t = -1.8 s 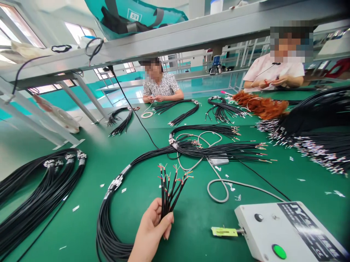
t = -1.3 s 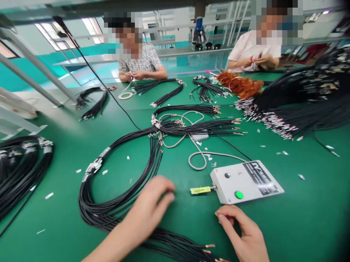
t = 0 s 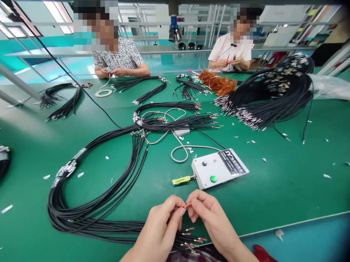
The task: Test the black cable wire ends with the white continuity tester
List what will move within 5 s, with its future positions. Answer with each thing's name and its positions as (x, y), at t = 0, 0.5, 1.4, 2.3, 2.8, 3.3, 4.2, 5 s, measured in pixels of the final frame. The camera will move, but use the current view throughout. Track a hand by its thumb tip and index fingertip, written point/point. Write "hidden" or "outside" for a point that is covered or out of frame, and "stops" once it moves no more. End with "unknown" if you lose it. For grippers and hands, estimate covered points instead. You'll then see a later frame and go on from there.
black cable with stripped ends: (137, 222) (137, 222) (139, 223) (123, 224) (127, 223) (127, 223) (114, 187) (135, 201)
left hand: (184, 208)/(187, 220) (182, 204)/(184, 217) (182, 202)/(181, 214) (170, 184)/(166, 192) (172, 182)/(170, 191) (171, 183)/(171, 191) (98, 143)/(100, 146) (193, 220)/(191, 229)
right hand: (191, 200)/(187, 208) (191, 202)/(188, 207) (190, 204)/(189, 211) (189, 179)/(187, 182) (189, 179)/(188, 183) (202, 182)/(198, 177) (212, 226)/(205, 221) (197, 206)/(196, 213)

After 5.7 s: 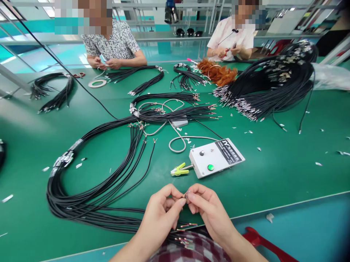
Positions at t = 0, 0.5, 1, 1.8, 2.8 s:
black cable with stripped ends: (136, 210) (133, 210) (132, 210) (135, 212) (128, 207)
left hand: (189, 198)/(181, 204) (183, 187)/(181, 191) (176, 184)/(176, 190) (178, 191)/(180, 196) (173, 167)/(174, 171)
right hand: (186, 194)/(188, 199) (185, 192)/(188, 201) (183, 191)/(186, 199) (187, 194)/(184, 187) (189, 165)/(187, 164)

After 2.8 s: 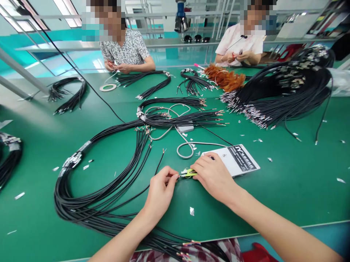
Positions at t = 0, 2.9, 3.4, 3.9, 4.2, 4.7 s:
taped bundle of black cables: (62, 191) (35, 185) (45, 186) (56, 192) (60, 188) (62, 189)
left hand: (178, 174)/(179, 179) (131, 157)/(135, 164) (141, 178)/(142, 167) (126, 193)/(135, 186) (123, 164)/(116, 156) (173, 218)/(175, 225)

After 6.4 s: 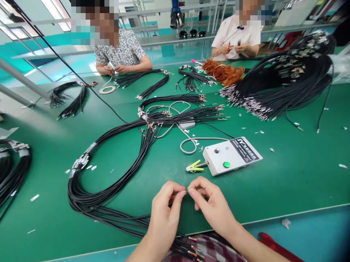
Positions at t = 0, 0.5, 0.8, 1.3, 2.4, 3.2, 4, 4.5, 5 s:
black cable with stripped ends: (139, 216) (140, 209) (137, 201) (139, 197) (134, 197) (139, 184) stops
black cable with stripped ends: hidden hidden hidden hidden hidden (138, 211) (134, 212) (135, 212) (130, 212)
left hand: (182, 189)/(184, 194) (185, 185)/(188, 192) (183, 170)/(184, 175) (184, 167)/(185, 172) (146, 146)/(149, 149) (184, 197)/(186, 206) (184, 195)/(187, 192) (188, 193)/(186, 190) (175, 185)/(175, 192)
right hand: (190, 188)/(190, 195) (193, 183)/(195, 185) (198, 164)/(197, 166) (199, 164)/(198, 167) (232, 184)/(226, 183) (185, 197)/(187, 198) (180, 193)/(182, 200) (182, 193)/(185, 200) (177, 191)/(181, 198)

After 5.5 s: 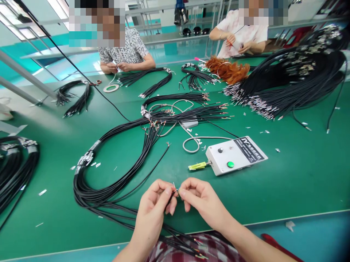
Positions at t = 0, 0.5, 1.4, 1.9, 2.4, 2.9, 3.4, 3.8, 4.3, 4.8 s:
black cable with stripped ends: (131, 210) (128, 209) (127, 209) (125, 209) (130, 209) (136, 210) (143, 208) (142, 203) (141, 196) (143, 190)
left hand: (173, 186)/(173, 193) (177, 196)/(175, 197) (177, 191)/(172, 198) (174, 189)/(170, 196) (177, 194)/(172, 198) (187, 192)/(186, 191) (183, 193)/(190, 195) (185, 183)/(187, 190) (186, 177)/(187, 186) (186, 168)/(187, 174)
right hand: (177, 189)/(181, 197) (180, 193)/(180, 202) (177, 189)/(174, 192) (182, 190)/(179, 188) (174, 191)/(174, 194) (178, 193)/(180, 197) (192, 188)/(188, 193) (201, 183)/(197, 182) (202, 170)/(200, 169) (203, 164)/(202, 167)

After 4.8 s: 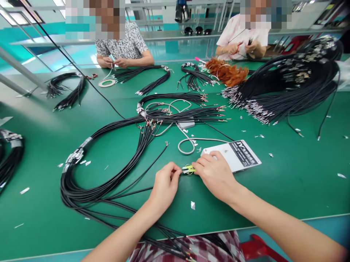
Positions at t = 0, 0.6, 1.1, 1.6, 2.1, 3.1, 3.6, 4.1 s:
black cable with stripped ends: (134, 192) (136, 191) (136, 190) (123, 202) (129, 195) (139, 183) stops
left hand: (180, 170)/(181, 177) (181, 169)/(182, 175) (179, 170)/(181, 176) (171, 178)/(171, 175) (146, 157)/(145, 153) (176, 191)/(173, 195) (172, 190)/(166, 196) (170, 189)/(166, 196)
right hand: (197, 166)/(197, 170) (196, 169)/(195, 167) (232, 182)/(227, 185) (223, 194)/(218, 193) (213, 200)/(204, 195) (181, 197)/(179, 187) (168, 189)/(169, 191) (166, 189)/(168, 189)

